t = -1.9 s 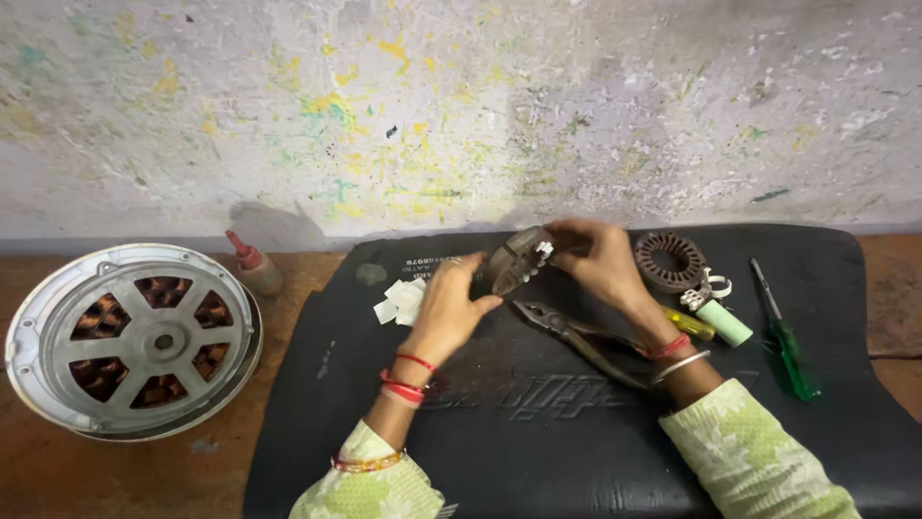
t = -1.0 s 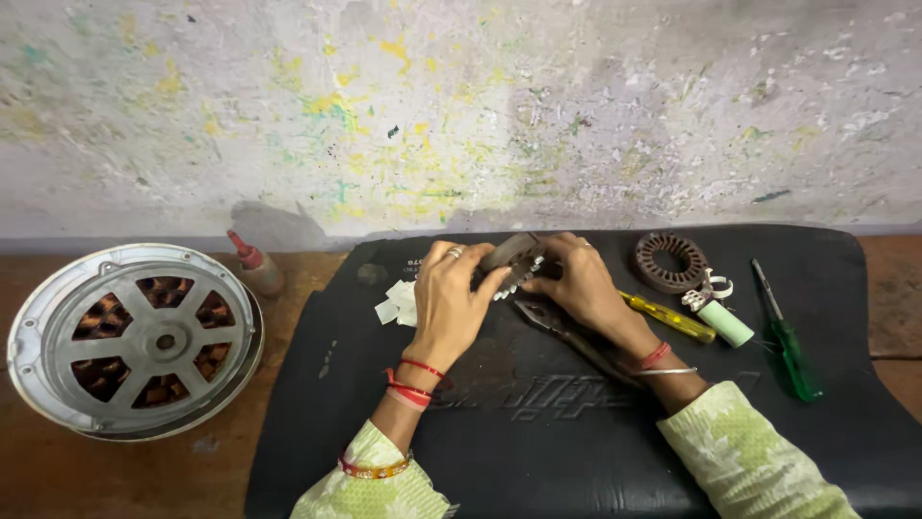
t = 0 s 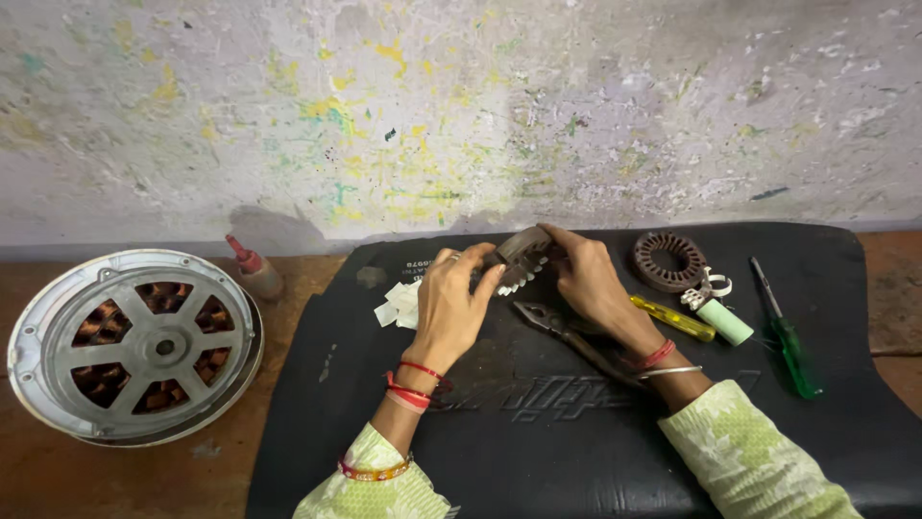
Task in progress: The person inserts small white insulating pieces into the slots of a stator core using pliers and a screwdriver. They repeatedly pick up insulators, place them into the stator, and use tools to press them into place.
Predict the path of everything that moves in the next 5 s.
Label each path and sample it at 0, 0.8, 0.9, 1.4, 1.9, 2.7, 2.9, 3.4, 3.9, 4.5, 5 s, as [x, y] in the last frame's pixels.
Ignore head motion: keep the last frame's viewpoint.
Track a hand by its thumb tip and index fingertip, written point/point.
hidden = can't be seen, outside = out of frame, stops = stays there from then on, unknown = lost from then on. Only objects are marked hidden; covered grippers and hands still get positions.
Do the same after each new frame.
metal pliers: [572, 334] [572, 334] [572, 334] [572, 334] [573, 338] [582, 329] [569, 341] [572, 343] [611, 313] [591, 303] [604, 317]
left hand: [498, 269]/[490, 247] [458, 249]/[443, 272] [450, 254]/[439, 266] [488, 285]/[479, 245] [496, 283]/[486, 263] [501, 290]/[493, 272] [502, 291]/[493, 272] [499, 289]/[495, 272] [500, 291]/[494, 276] [500, 291]/[493, 272] [502, 295]/[494, 285]
right hand: [562, 262]/[545, 223] [573, 232]/[580, 227] [575, 235]/[579, 224] [596, 382]/[606, 316] [610, 381]/[621, 349] [597, 362]/[610, 348] [601, 374]/[607, 356] [619, 383]/[628, 358] [636, 341]/[622, 330] [617, 388]/[589, 332] [618, 354]/[637, 347]

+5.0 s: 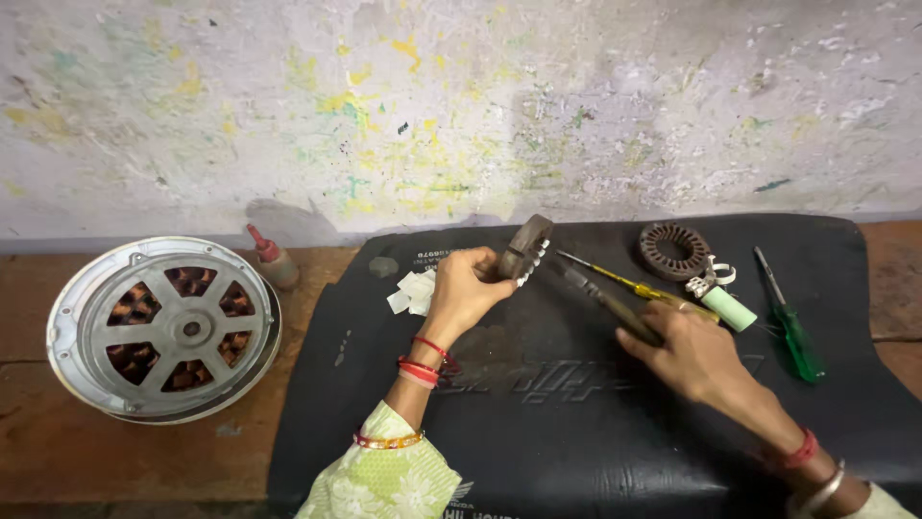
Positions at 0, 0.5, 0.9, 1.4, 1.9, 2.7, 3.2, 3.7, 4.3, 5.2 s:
metal pliers: [611, 303] [594, 313] [591, 315] [584, 319] [581, 322] [584, 318] [584, 317] [576, 337] stops
right hand: [625, 339]/[644, 332] [608, 343]/[626, 338] [609, 348]/[615, 332] [604, 356]/[607, 332] [612, 358]/[617, 333] [609, 346]/[623, 327] [614, 352]/[617, 328] [585, 307]/[607, 254] [515, 294]/[535, 211] [514, 291]/[534, 215]

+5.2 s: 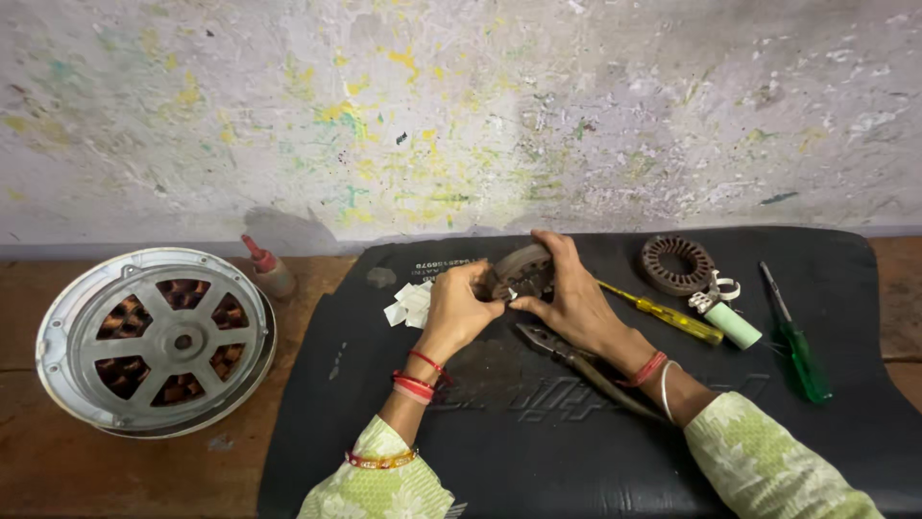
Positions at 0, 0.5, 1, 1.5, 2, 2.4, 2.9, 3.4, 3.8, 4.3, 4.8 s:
metal pliers: [573, 358] [573, 358] [573, 358] [573, 358] [573, 358] [573, 358] [573, 358] [573, 358] [573, 358] [586, 359] [617, 329]
left hand: [502, 300]/[497, 288] [507, 301]/[500, 288] [506, 299]/[499, 289] [506, 301]/[500, 289] [508, 302]/[499, 286] [512, 308]/[504, 290] [511, 309]/[503, 295] [512, 304]/[505, 292] [518, 314]/[512, 296] [520, 296]/[515, 291] [518, 305]/[515, 299]
right hand: [514, 307]/[535, 230] [525, 295]/[556, 218] [526, 306]/[529, 287] [527, 308]/[533, 294] [530, 308]/[532, 292] [532, 294]/[532, 286] [523, 295]/[525, 296] [528, 289]/[526, 284] [592, 398]/[595, 325] [627, 408]/[638, 361] [659, 372]/[664, 338]

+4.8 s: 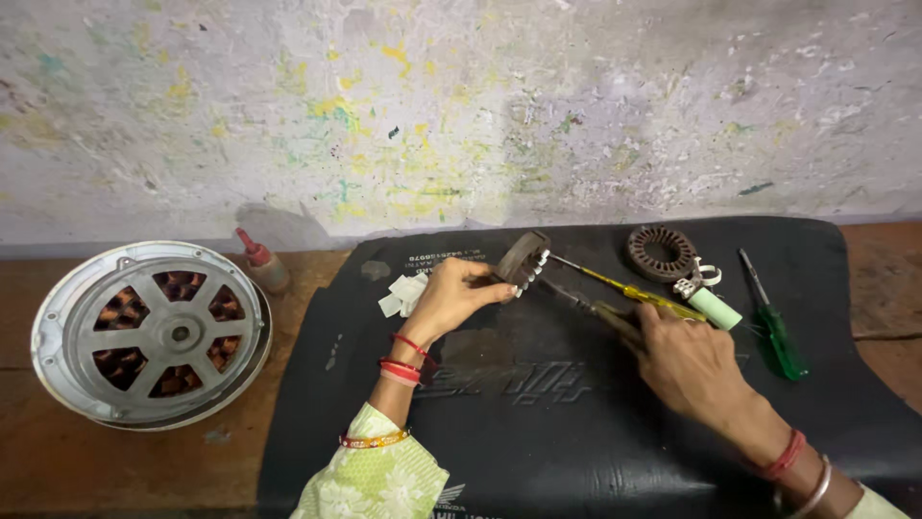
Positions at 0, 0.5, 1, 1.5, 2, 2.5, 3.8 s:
metal pliers: [605, 313] [589, 305] [582, 305] [583, 300] [583, 284] [579, 318] [609, 335]
left hand: [509, 291]/[506, 286] [512, 290]/[509, 286] [514, 290]/[510, 286] [507, 289]/[508, 275] [510, 281]/[497, 256] [509, 281]/[505, 260] [502, 300]/[504, 261]
right hand: [645, 353]/[650, 320] [625, 340]/[629, 295] [619, 339]/[627, 313] [632, 339]/[625, 330] [619, 317]/[625, 312] [586, 303]/[595, 289] [514, 281]/[513, 265]

